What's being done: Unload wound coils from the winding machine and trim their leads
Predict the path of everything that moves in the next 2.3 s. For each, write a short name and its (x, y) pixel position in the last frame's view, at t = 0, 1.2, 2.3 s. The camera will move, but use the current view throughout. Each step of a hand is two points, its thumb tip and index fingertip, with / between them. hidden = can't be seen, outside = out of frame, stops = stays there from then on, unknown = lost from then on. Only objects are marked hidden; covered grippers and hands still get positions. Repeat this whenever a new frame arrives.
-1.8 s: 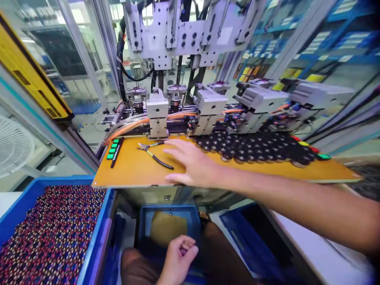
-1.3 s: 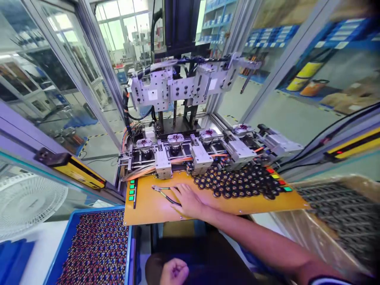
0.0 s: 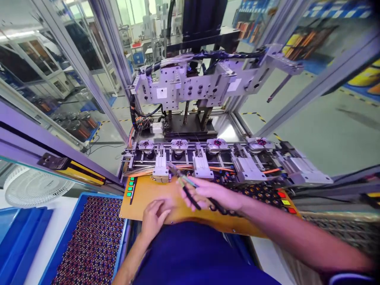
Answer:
black-handled wire cutters: (185, 184) (155, 141) (194, 137)
left hand: (169, 209)/(168, 201) (162, 204)/(163, 203) (156, 200)/(159, 204)
right hand: (193, 192)/(180, 191) (147, 145)/(150, 144) (182, 138)/(188, 144)

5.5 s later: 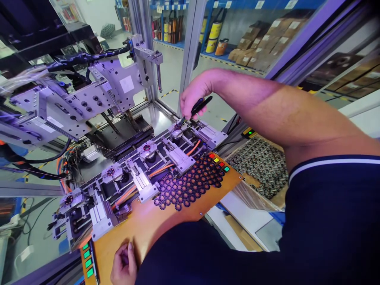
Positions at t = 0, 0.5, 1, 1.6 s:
black-handled wire cutters: (196, 109) (154, 177) (151, 248) (150, 259)
right hand: (183, 117)/(194, 119) (176, 181)/(157, 172) (145, 248)/(150, 249) (139, 214)/(140, 205)

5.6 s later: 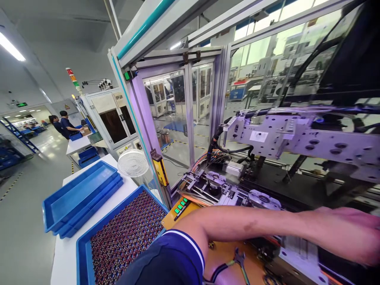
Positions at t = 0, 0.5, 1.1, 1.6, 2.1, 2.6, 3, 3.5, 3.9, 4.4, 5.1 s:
copper-wound coil: hidden hidden (200, 234) (202, 234) (204, 229) (205, 224) (206, 220) (200, 218) stops
copper-wound coil: hidden hidden hidden (199, 240) (200, 234) (201, 228) (201, 224) (199, 223) stops
copper-wound coil: hidden hidden (211, 245) (212, 242) hidden hidden hidden (205, 223) stops
copper-wound coil: hidden hidden (211, 258) (207, 249) hidden hidden hidden hidden hidden (202, 228) (202, 228)
black unwound stator core: hidden hidden hidden hidden hidden hidden outside (278, 280) (233, 237) (225, 200) (222, 171)

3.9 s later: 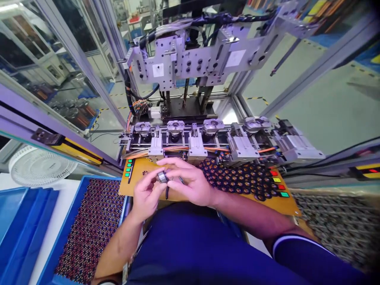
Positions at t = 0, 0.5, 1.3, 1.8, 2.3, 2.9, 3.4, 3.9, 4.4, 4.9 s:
black unwound stator core: (162, 177) (149, 150) (142, 126) stops
black unwound stator core: hidden hidden hidden hidden hidden hidden (197, 173) (179, 179) (168, 172) (175, 120)
left hand: (165, 183)/(164, 169) (149, 180)/(141, 169) (145, 181)/(139, 175) (145, 181)/(140, 175) (145, 181)/(141, 175) (145, 180)/(140, 174) (146, 182)/(148, 177) (176, 186)/(177, 175) (167, 182)/(165, 167) (144, 177)/(135, 169)
right hand: (168, 182)/(162, 180) (152, 150)/(151, 153) (142, 129)/(143, 128) (139, 132)/(142, 129) unknown

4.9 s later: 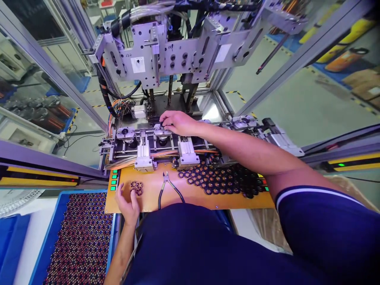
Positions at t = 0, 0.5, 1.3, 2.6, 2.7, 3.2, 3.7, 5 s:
black unwound stator core: hidden hidden hidden (172, 191) (172, 200) (175, 193) (205, 116) (202, 120)
left hand: (133, 191)/(122, 183) (133, 190)/(124, 182) (133, 190)/(126, 183) (170, 203)/(169, 191) (172, 205)/(172, 192) (167, 205)/(164, 191) (144, 195)/(138, 189) (184, 195)/(186, 188)
right hand: (165, 127)/(162, 129) (165, 128)/(164, 131) (170, 132)/(163, 133) (177, 194)/(174, 193) (177, 206)/(174, 202) (183, 194)/(179, 195) (209, 118)/(205, 120) (211, 128)/(199, 126)

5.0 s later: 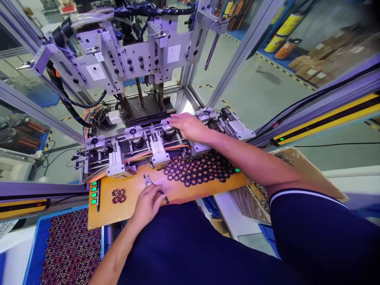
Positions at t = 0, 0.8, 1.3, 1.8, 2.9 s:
black unwound stator core: (160, 192) (164, 191) (158, 209) (155, 205) (207, 105)
left hand: (163, 196)/(164, 188) (166, 194)/(160, 193) (156, 211)/(155, 202) (152, 205)/(161, 198) (136, 201)/(130, 195)
right hand: (178, 128)/(167, 127) (173, 191)/(163, 180) (160, 214)/(155, 207) (160, 208)/(156, 207) (210, 107)/(206, 111)

